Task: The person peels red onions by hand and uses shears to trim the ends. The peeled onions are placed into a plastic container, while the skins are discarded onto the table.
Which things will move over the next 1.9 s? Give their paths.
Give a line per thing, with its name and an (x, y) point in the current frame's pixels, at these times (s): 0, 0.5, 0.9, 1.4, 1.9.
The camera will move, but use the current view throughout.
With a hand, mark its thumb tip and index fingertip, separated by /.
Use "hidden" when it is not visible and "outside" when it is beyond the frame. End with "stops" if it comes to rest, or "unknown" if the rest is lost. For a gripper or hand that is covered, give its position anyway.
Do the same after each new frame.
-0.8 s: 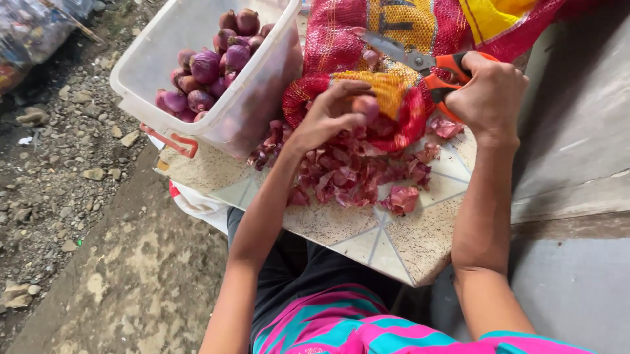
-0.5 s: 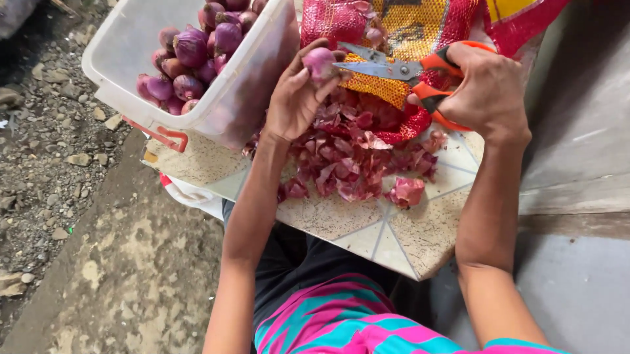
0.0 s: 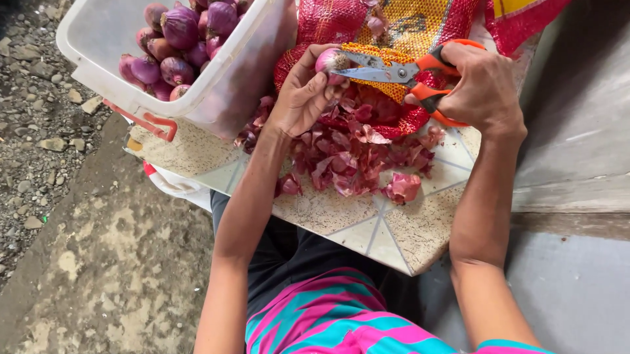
left hand: (325, 77)/(329, 51) (327, 82)/(333, 56) (340, 81)/(313, 50) (345, 84)/(318, 52) (344, 81)/(325, 51)
right hand: (404, 100)/(440, 76) (410, 94)/(428, 71) (410, 93)/(429, 69) (411, 85)/(453, 79) (411, 90)/(425, 70)

